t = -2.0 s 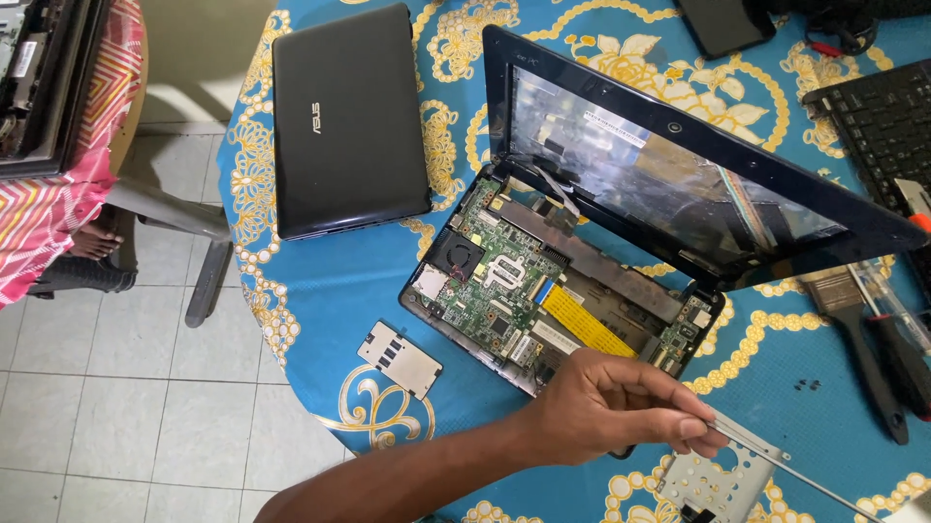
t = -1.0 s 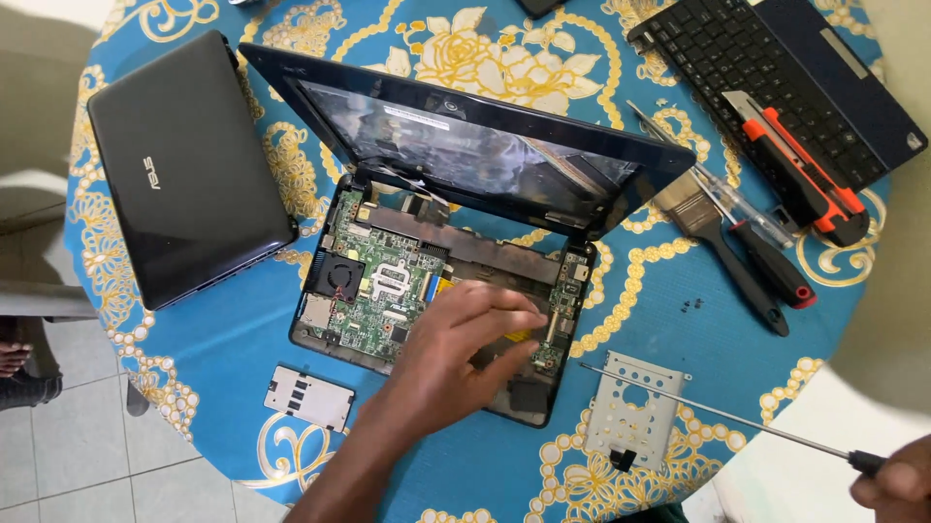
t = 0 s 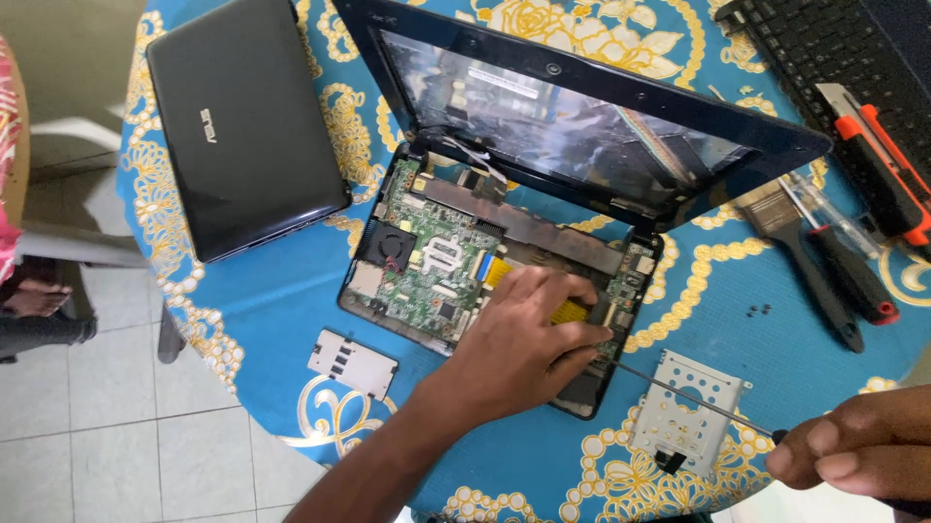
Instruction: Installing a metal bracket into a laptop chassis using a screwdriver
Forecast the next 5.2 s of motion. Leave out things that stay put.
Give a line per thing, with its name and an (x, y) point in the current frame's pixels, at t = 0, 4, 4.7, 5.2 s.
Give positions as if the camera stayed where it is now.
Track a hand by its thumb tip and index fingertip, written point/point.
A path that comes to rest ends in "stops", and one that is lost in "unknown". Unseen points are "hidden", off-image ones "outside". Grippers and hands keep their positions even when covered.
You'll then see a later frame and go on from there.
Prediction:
long screwdriver with black handle and blue cap: (749, 424) (449, 497) (485, 323) (485, 312)
perforated metal drive bracket: (687, 414) (687, 414) (723, 406) (722, 321)
left hand: (600, 354)/(606, 332) outside/(559, 460) (507, 333)/(518, 292) (524, 324)/(524, 291)
right hand: (847, 471)/(803, 457) outside/(802, 418) (778, 445)/(767, 440) (800, 349)/(844, 273)

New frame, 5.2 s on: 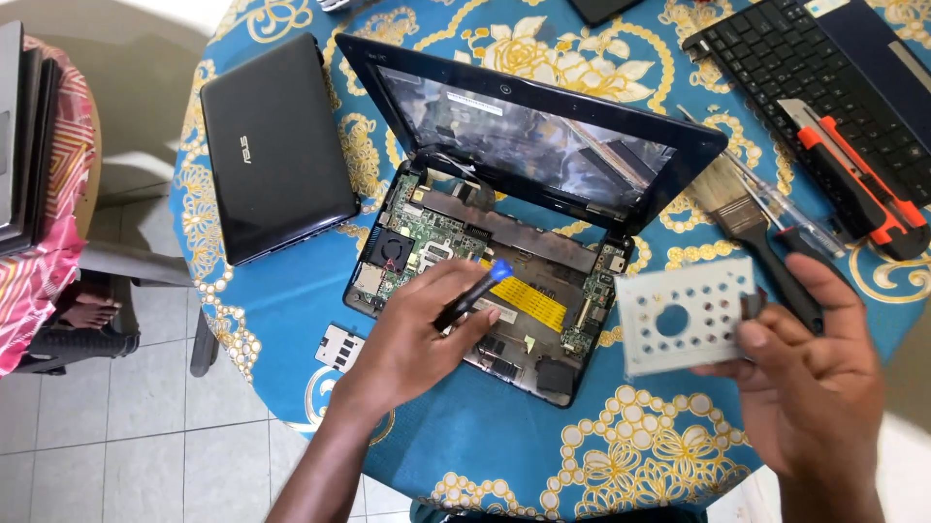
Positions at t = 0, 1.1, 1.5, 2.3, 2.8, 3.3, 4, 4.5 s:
long screwdriver with black handle and blue cap: (463, 304) (411, 294) (286, 289) hidden hidden (239, 293) (209, 397) (226, 392)
perforated metal drive bracket: (687, 315) (519, 285) (410, 255) hidden hidden (162, 372) (308, 431) (343, 401)
small black square pad: (554, 376) (554, 376) (554, 376) (554, 376) (554, 376) (555, 364) (725, 395) hidden
left hand: (495, 313)/(499, 287) (448, 317)/(459, 282) (343, 303)/(338, 260) unknown
right hand: (751, 335)/(792, 266) (668, 335)/(675, 275) (691, 327)/(691, 286) (794, 170)/(749, 192) (731, 202)/(703, 221) (561, 371)/(560, 354) (681, 388)/(670, 381) (570, 346)/(573, 312)

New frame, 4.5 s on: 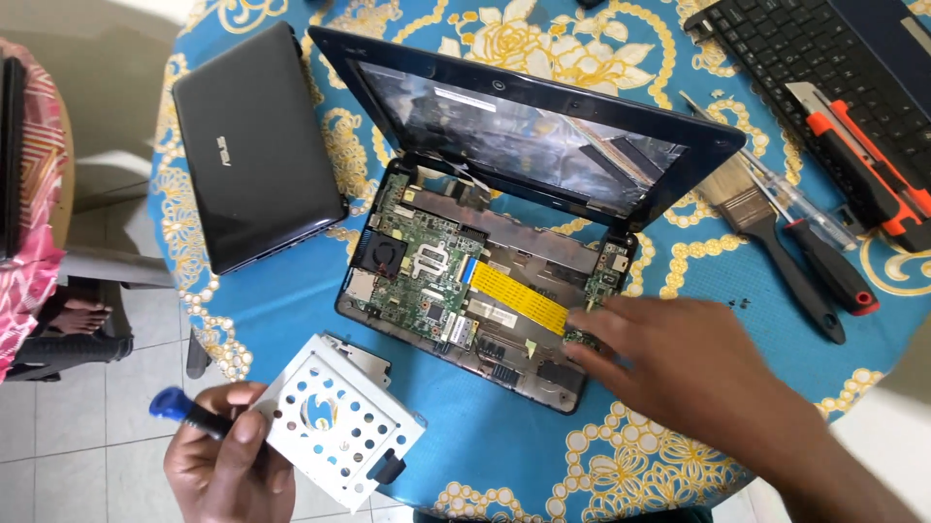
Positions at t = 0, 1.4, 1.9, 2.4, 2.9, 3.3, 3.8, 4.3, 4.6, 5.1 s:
long screwdriver with black handle and blue cap: (211, 423) (227, 495) (263, 479) (376, 424) (437, 347) (441, 343) (447, 320) (450, 314) (446, 304) (432, 317)
perforated metal drive bracket: (337, 421) (331, 460) (362, 436) (476, 398) (526, 356) (521, 333) (510, 346) (520, 347) (528, 349) (522, 312)
yellow ribbon cable: (519, 298) (390, 262) (404, 268) (458, 291) (497, 292) (486, 287) (514, 299) stops
left hand: (250, 421)/(255, 398) (254, 461)/(268, 449) (286, 445)/(293, 437) (413, 415)/(417, 407) (468, 358)/(471, 351) (471, 352)/(476, 326) (473, 335)/(480, 297) (478, 320)/(474, 290) (472, 307)/(470, 274) (466, 324)/(458, 271)
right hand: (572, 355)/(574, 317) (447, 277)/(419, 241) (462, 307)/(423, 271) (503, 318)/(467, 282) (549, 337)/(515, 290) (534, 320)/(504, 283) (539, 385)/(504, 344) (562, 391)/(542, 323) (552, 413)/(525, 318) (533, 365)/(535, 290)

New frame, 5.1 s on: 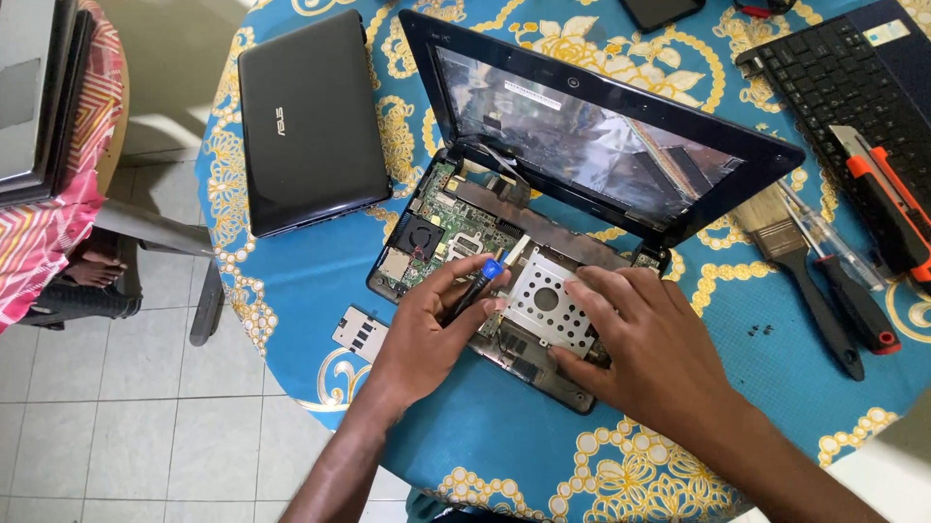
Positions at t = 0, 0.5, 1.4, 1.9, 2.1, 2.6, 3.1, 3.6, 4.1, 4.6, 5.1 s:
long screwdriver with black handle and blue cap: (468, 296) (470, 296) (477, 294) (499, 290) (500, 290) (501, 291) (477, 276) (462, 244) (480, 253) (472, 268) (474, 274)
perforated metal drive bracket: (554, 304) (550, 304) (548, 293) (551, 291) (555, 291) (556, 294) (575, 292) (527, 248) (554, 286) (563, 290) (551, 296)
yellow ribbon cable: (515, 253) (515, 253) (497, 213) (522, 220) (533, 220) (537, 221) (494, 192) (482, 189) (490, 194) (468, 218) (478, 220)
left hand: (502, 305)/(497, 257) (493, 303)/(503, 274) (499, 299)/(488, 251) (513, 297)/(486, 230) (514, 302)/(485, 231) (512, 302)/(489, 225) (499, 277)/(479, 235) (495, 260)/(466, 212) (508, 261)/(486, 186) (503, 274)/(495, 227) (500, 281)/(490, 223)
right hand: (556, 357)/(568, 285) (552, 346)/(572, 288) (580, 358)/(584, 302) (593, 339)/(588, 292) (602, 317)/(597, 284) (608, 284)/(612, 285) (642, 299)/(644, 300) (604, 268)/(590, 265) (596, 263)/(574, 234) (592, 312)/(577, 256) (582, 306)/(572, 259)

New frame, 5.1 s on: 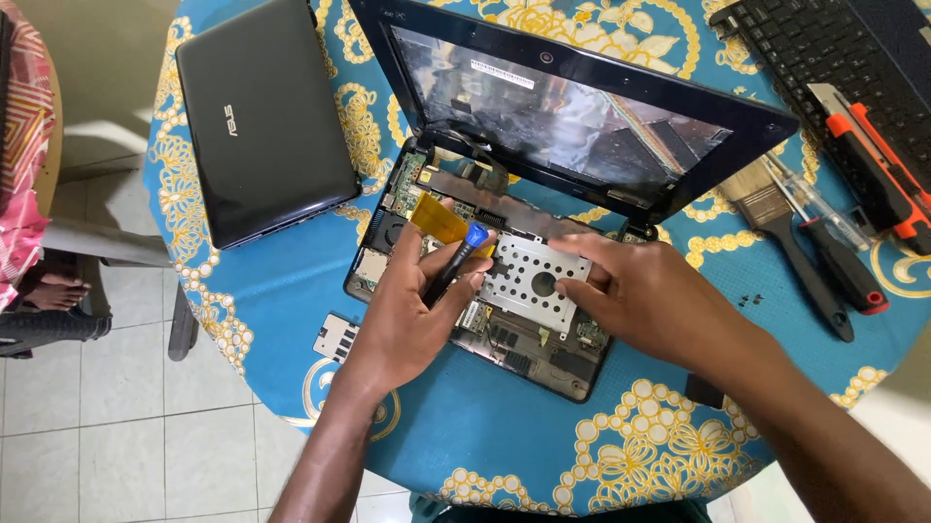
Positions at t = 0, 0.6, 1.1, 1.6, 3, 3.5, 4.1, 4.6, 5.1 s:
long screwdriver with black handle and blue cap: (451, 269) (454, 268) (457, 265) (443, 265) (441, 262) (446, 193) (452, 203) stops
yellow ribbon cable: (441, 222) (444, 222) (445, 220) (433, 221) (430, 212) (474, 219) (482, 220) stops
left hand: (479, 274)/(463, 213) (484, 276)/(455, 210) (480, 272)/(451, 209) (475, 268)/(453, 219) (476, 271)/(426, 207) (479, 194)/(457, 214) (460, 208)/(435, 157) (460, 211)/(436, 153) (460, 211)/(439, 160)
right hand: (566, 290)/(552, 241) (566, 346)/(564, 289) (562, 327)/(547, 281) (568, 326)/(569, 286) (569, 275)/(544, 246) (772, 204)/(762, 210) (600, 258)/(596, 245) (552, 347)/(535, 326) (561, 342)/(550, 327)

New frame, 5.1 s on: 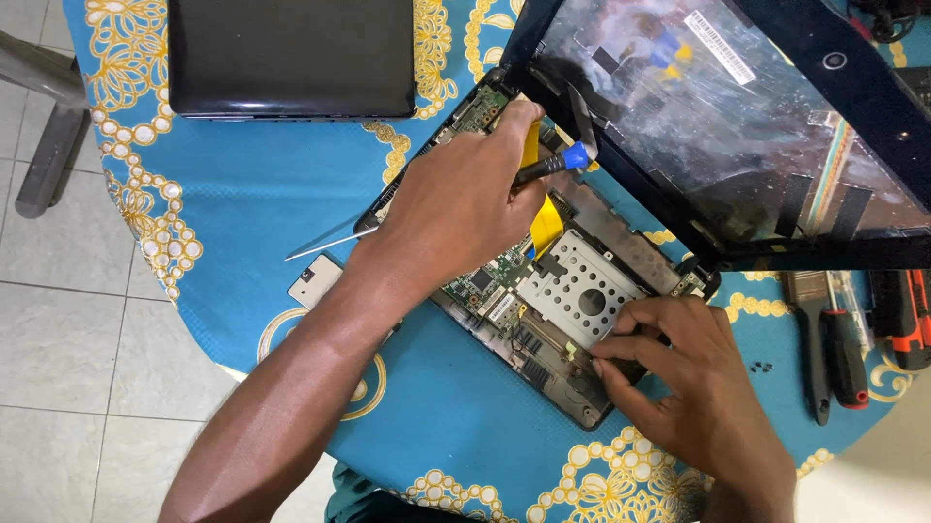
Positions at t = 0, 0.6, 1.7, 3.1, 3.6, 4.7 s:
long screwdriver with black handle and blue cap: (531, 171) (533, 172) (572, 247) (585, 282) (593, 291) (526, 156)
perforated metal drive bracket: (580, 293) (599, 352) (634, 304) (609, 316) (612, 320) (619, 337)
yellow ribbon cable: (543, 211) (545, 209) (582, 196) (582, 196) (582, 196) (542, 218)
left hand: (542, 187)/(536, 114) (554, 189)/(549, 88) (625, 278)/(607, 263) (596, 334)/(632, 252) (572, 333)/(643, 264) (569, 177)/(585, 112)
right hand: (600, 369)/(594, 350) (678, 397)/(669, 400) (653, 361)/(694, 283) (603, 369)/(675, 283) (620, 375)/(683, 304) (622, 403)/(665, 321)

